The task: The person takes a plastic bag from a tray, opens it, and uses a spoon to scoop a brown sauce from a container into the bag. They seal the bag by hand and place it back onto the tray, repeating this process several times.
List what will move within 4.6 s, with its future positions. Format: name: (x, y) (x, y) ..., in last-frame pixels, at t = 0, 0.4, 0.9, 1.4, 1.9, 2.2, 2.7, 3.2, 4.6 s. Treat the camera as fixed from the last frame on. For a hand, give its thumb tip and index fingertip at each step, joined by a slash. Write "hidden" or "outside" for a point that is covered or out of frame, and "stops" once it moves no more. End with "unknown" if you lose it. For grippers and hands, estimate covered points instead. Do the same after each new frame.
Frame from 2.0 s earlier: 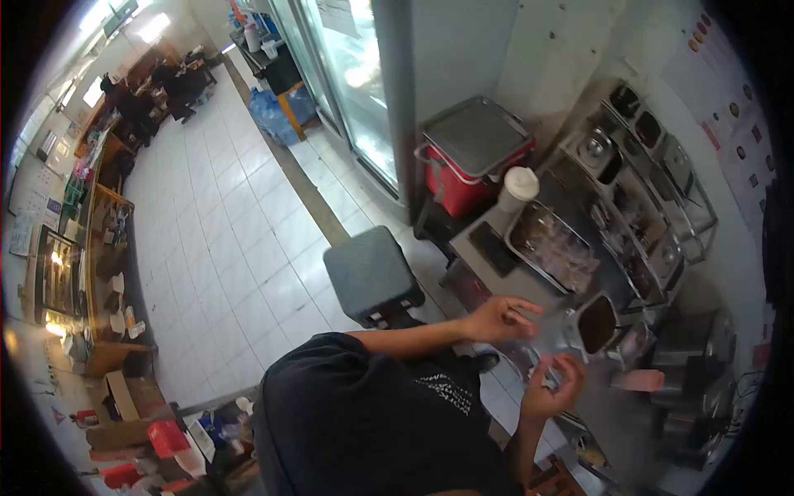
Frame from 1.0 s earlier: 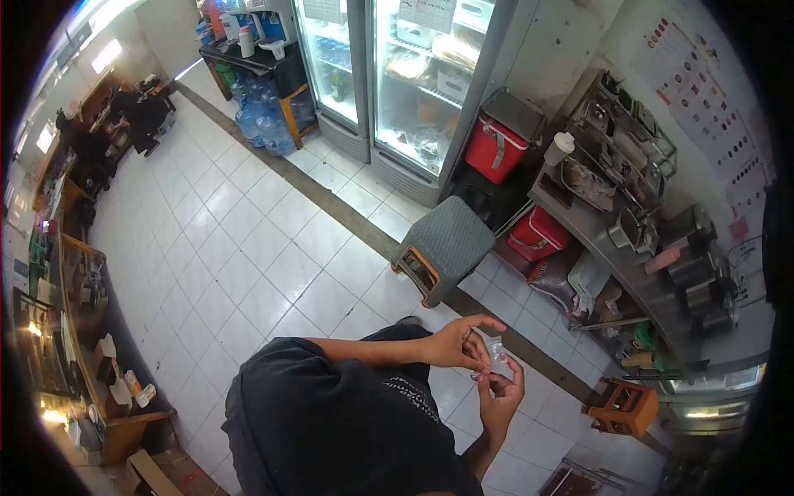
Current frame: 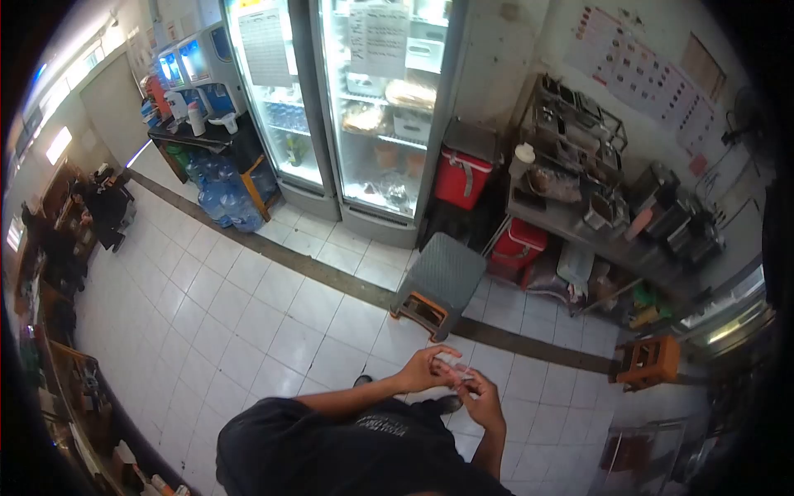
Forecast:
small clear zip bag: (458, 374) (550, 373) (590, 318) (622, 260) (620, 224) (618, 206) (617, 195) (606, 196) hidden
left hand: (454, 381)/(458, 357) (551, 390)/(560, 367) (595, 331)/(597, 309) (623, 266)/(617, 253) (625, 229)/(619, 221) (623, 213)/(617, 211) (620, 200)/(614, 195) (611, 195)/(606, 196) (605, 202)/(599, 209)
right hand: (455, 388)/(458, 370) (544, 389)/(552, 367) (592, 331)/(589, 318) (621, 266)/(623, 254) (623, 234)/(619, 221) (623, 214)/(618, 199) (621, 197)/(616, 187) (607, 202)/(607, 203) (602, 207)/(605, 210)

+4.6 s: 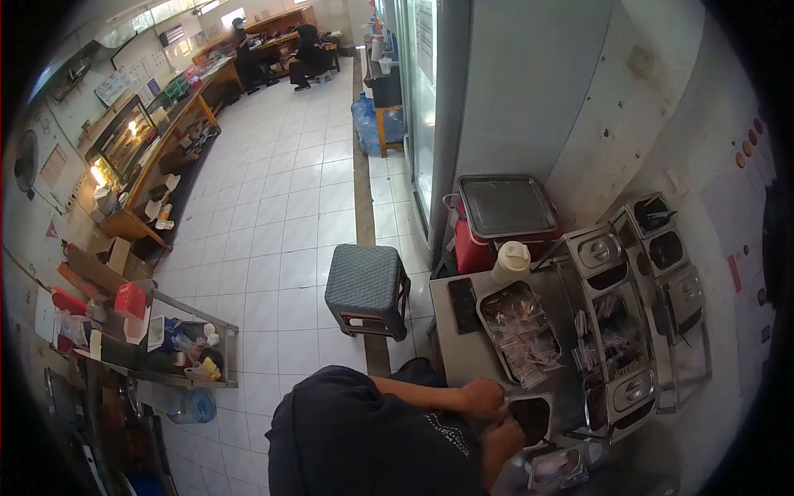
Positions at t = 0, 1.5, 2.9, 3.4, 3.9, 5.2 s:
small clear zip bag: hidden hidden (501, 391) (526, 401) (534, 399) (528, 390)
black long-handled spoon: hidden hidden (525, 431) (518, 438) (510, 444) (529, 439)
left hand: (502, 413)/(486, 407) (493, 404)/(483, 394) (507, 399)/(509, 392) (541, 395)/(533, 409) (551, 389)/(543, 406) (524, 403)/(545, 379)
right hand: (496, 413)/(500, 423) (486, 420)/(489, 418) (529, 447)/(535, 445) (539, 453)/(547, 448) (507, 453)/(512, 451) (523, 458)/(523, 459)

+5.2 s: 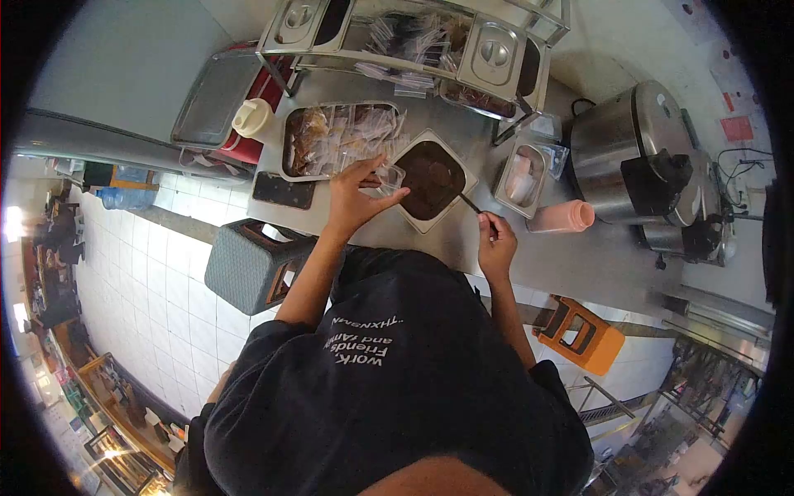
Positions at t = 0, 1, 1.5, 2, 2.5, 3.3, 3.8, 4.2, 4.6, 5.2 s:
small clear zip bag: (388, 180) (421, 167) (424, 167) (425, 167) (430, 192) (419, 238) (431, 241) (435, 229) (435, 220) (285, 179)
black long-handled spoon: (462, 197) (467, 179) (469, 182) (471, 173) (465, 176) (458, 180) stops
left hand: (403, 191)/(386, 153) (433, 186)/(415, 148) (437, 183)/(416, 159) (436, 185)/(422, 145) (442, 213)/(429, 164) (409, 242)/(405, 237) (419, 245)/(412, 242) (431, 236)/(419, 233) (436, 223)/(436, 214) (241, 236)/(252, 224)
right hand: (481, 217)/(483, 215) (494, 211)/(501, 204) (499, 214)/(506, 206) (494, 203)/(500, 196) (431, 214)/(445, 193) (437, 236)/(429, 227) (435, 241)/(435, 232) (444, 227)/(447, 221) (442, 220)/(447, 213) (292, 172)/(295, 172)

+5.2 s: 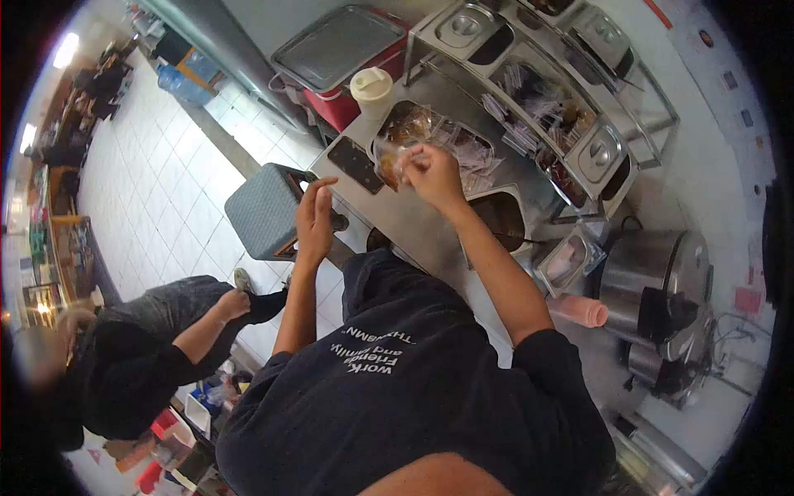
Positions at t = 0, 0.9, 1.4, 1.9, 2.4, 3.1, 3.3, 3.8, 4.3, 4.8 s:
small clear zip bag: hidden (562, 256) (577, 264) (518, 265) (514, 252) (523, 245) (535, 250) (529, 246) (504, 246) (490, 255)
left hand: (324, 190)/(336, 185) (351, 269)/(345, 274) (511, 252)/(515, 218) (510, 264)/(521, 245) (497, 250)/(499, 242) (515, 240)/(511, 232) (525, 253)/(526, 239) (515, 256)/(509, 249) (484, 261)/(477, 262) (473, 270)/(459, 271)
right hand: (402, 160)/(403, 161) (557, 265)/(565, 260) (582, 273)/(591, 267) (539, 274)/(546, 267) (533, 264)/(546, 255) (511, 261)/(538, 242) (531, 261)/(552, 246) (509, 262)/(520, 255) (477, 273)/(484, 266) (469, 273)/(478, 273)

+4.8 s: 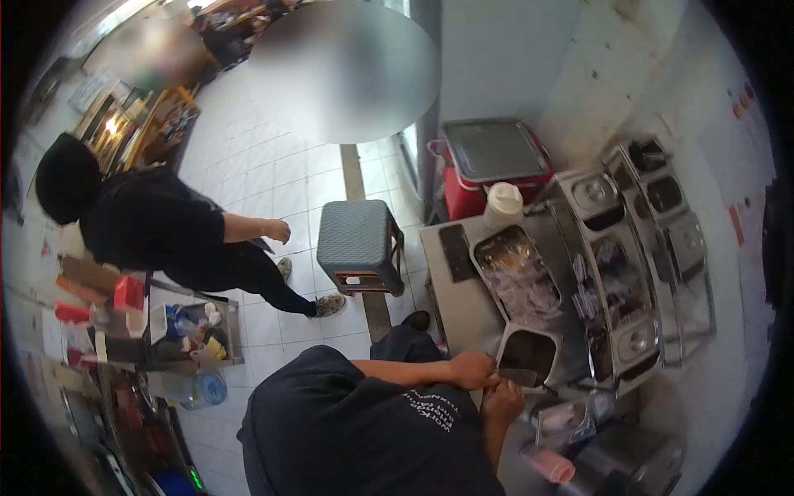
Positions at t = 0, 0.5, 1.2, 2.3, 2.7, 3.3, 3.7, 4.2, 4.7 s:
small clear zip bag: (515, 377) (507, 379) (492, 407) (529, 413) (512, 409) (516, 410) (524, 404) (516, 337) (530, 348)
left hand: (496, 381)/(483, 377) (489, 382)/(471, 381) (490, 413)/(472, 408) (518, 415)/(504, 411) (521, 400)/(521, 393) (517, 418)/(541, 416) (517, 418)/(546, 400) (521, 351)/(524, 328) (550, 353)/(543, 350)
right hand: (491, 382)/(497, 386) (501, 387)/(504, 393) (477, 413)/(492, 410) (525, 421)/(534, 423) (498, 419)/(508, 406) (506, 421)/(507, 414) (516, 415)/(519, 406) (546, 393)/(560, 389) (538, 399)/(540, 393)

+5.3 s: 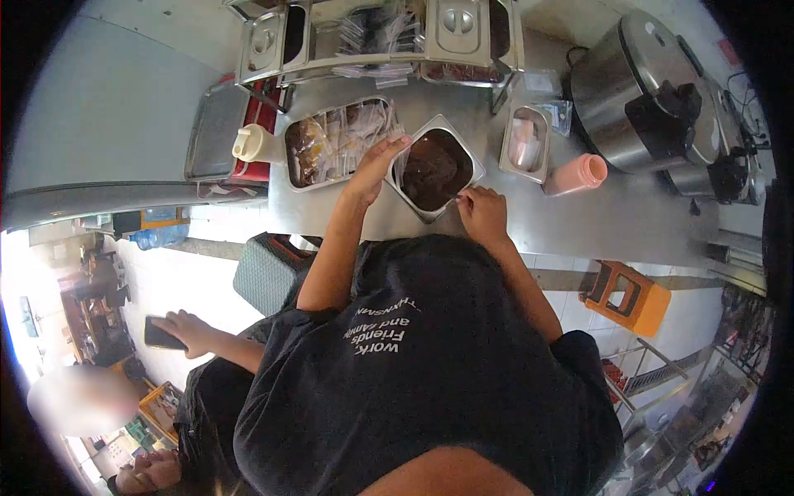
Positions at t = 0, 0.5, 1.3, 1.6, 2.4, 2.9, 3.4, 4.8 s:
small clear zip bag: (397, 149) (366, 150) (413, 152) (418, 149) (416, 146) (427, 172) (433, 195) (437, 196)
black long-handled spoon: (447, 193) (457, 187) (461, 152) (454, 154) (454, 148) (435, 141) (415, 135) (415, 135)
square steel sauce container: (434, 169) (419, 158) stops
left hand: (406, 135)/(410, 139) (379, 151)/(368, 139) (428, 167)/(408, 134) (430, 161)/(410, 132) (429, 161)/(408, 128) (438, 192)/(417, 144) (419, 194)/(416, 186) (427, 195)/(425, 191)
right hand: (463, 201)/(463, 199) (470, 198)/(474, 198) (489, 176)/(496, 172) (486, 175)/(491, 167) (481, 173)/(486, 165) (427, 187)/(431, 161) (446, 186)/(444, 187) (449, 191)/(451, 183)

